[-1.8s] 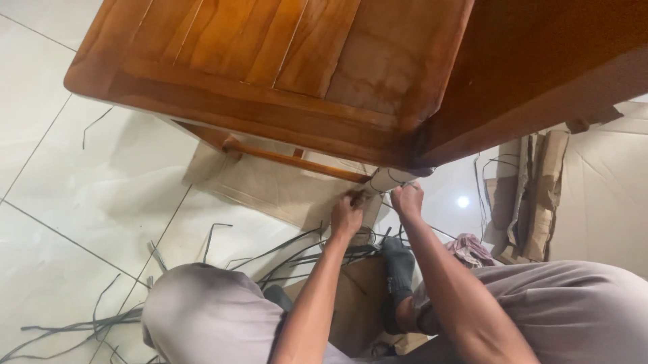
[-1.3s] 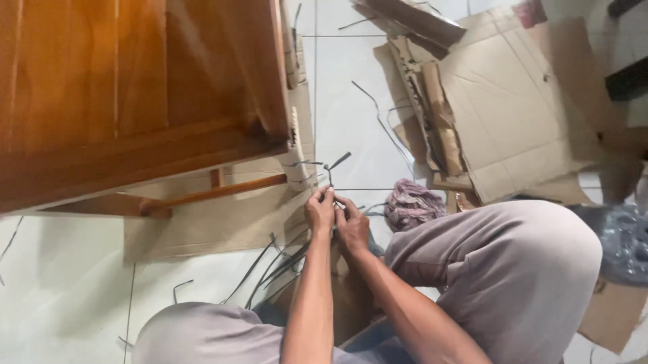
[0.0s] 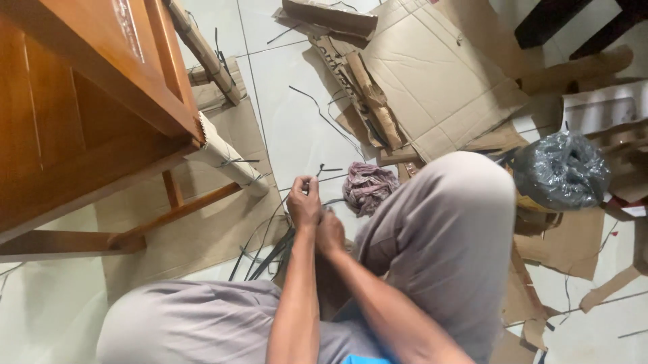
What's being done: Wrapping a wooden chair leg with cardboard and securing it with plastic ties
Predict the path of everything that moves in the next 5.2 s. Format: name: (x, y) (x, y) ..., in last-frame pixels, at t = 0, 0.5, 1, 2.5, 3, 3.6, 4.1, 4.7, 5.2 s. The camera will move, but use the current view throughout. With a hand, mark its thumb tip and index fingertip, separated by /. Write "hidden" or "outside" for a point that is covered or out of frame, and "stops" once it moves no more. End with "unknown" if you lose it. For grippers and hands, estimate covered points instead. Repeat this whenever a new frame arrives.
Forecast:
red-handled scissors: hidden hidden hidden (371, 189) (332, 209) (338, 203) (337, 201) (341, 197) (349, 191)
black plastic tie: (317, 177) (338, 196) (328, 187) (304, 175) (289, 176) (305, 182) (307, 180) (308, 180) (286, 211)
left hand: (314, 179)/(315, 182) (337, 199)/(336, 198) (326, 189)/(327, 189) (303, 179)/(304, 177) (288, 179)/(290, 179) (306, 182)/(309, 186) (306, 182)/(310, 182) (308, 180)/(312, 182) (268, 193)/(274, 194)
right hand: (318, 217)/(318, 223) (388, 229)/(390, 226) (381, 223)/(383, 223) (360, 197)/(360, 186) (324, 219)/(321, 201) (327, 211)/(329, 200) (328, 207)/(327, 198) (328, 199)/(333, 194) (347, 201)/(355, 191)

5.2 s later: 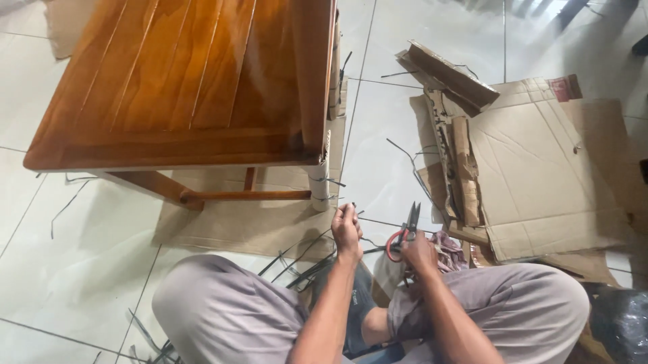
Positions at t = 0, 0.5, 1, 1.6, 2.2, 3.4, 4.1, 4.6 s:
red-handled scissors: (406, 234) (410, 247) stops
black plastic tie: (357, 227) (350, 239) (398, 192) (322, 199) (309, 211) (321, 236) stops
left hand: (349, 205)/(354, 208) (321, 207)/(322, 210) (293, 221)/(295, 223) (298, 203)/(296, 193) (296, 219)/(299, 223) (324, 248)/(327, 245) (320, 256)/(320, 249) (317, 242)/(317, 247)
right hand: (405, 242)/(415, 237) (360, 239)/(359, 243) (410, 206)/(408, 211) (335, 173)/(337, 170) (336, 211)/(341, 212) (323, 242)/(320, 236) (326, 245)/(323, 239) (327, 249)/(325, 245)

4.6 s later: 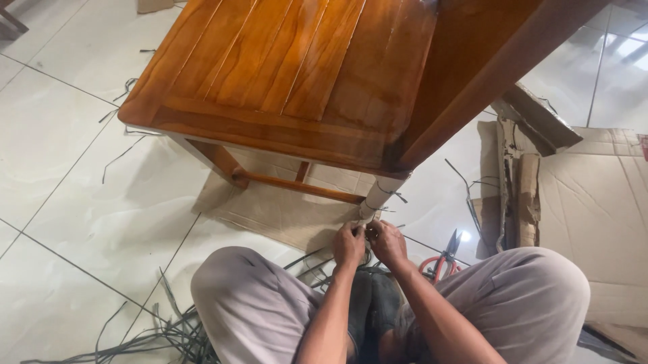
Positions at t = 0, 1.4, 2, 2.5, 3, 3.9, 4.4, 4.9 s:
black plastic tie: (366, 224) (368, 223) (365, 219) (367, 211) (366, 214) (370, 226) (368, 224) (367, 221)
left hand: (362, 225)/(359, 230) (364, 230)/(366, 222) (352, 218)/(351, 220) (349, 203)/(350, 209) (351, 203)/(351, 206) (371, 227)/(372, 228) (369, 234)/(372, 231) (362, 222)/(362, 223)

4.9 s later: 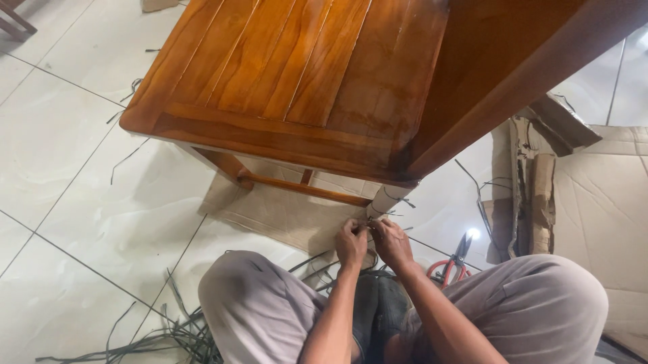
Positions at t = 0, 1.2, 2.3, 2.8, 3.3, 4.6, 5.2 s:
black plastic tie: (369, 224) (363, 214) (364, 214) (364, 213) (366, 214) (367, 217) (380, 235)
left hand: (363, 226)/(364, 227) (368, 220)/(368, 225) (364, 218)/(364, 225) (364, 218)/(363, 224) (367, 222)/(369, 221) (356, 205)/(357, 210) (328, 204)/(328, 201)
right hand: (372, 229)/(368, 225) (371, 227)/(372, 224) (372, 225)/(373, 223) (373, 225)/(370, 225) (375, 228)/(373, 223) (374, 234)/(375, 235) (416, 201)/(424, 181)

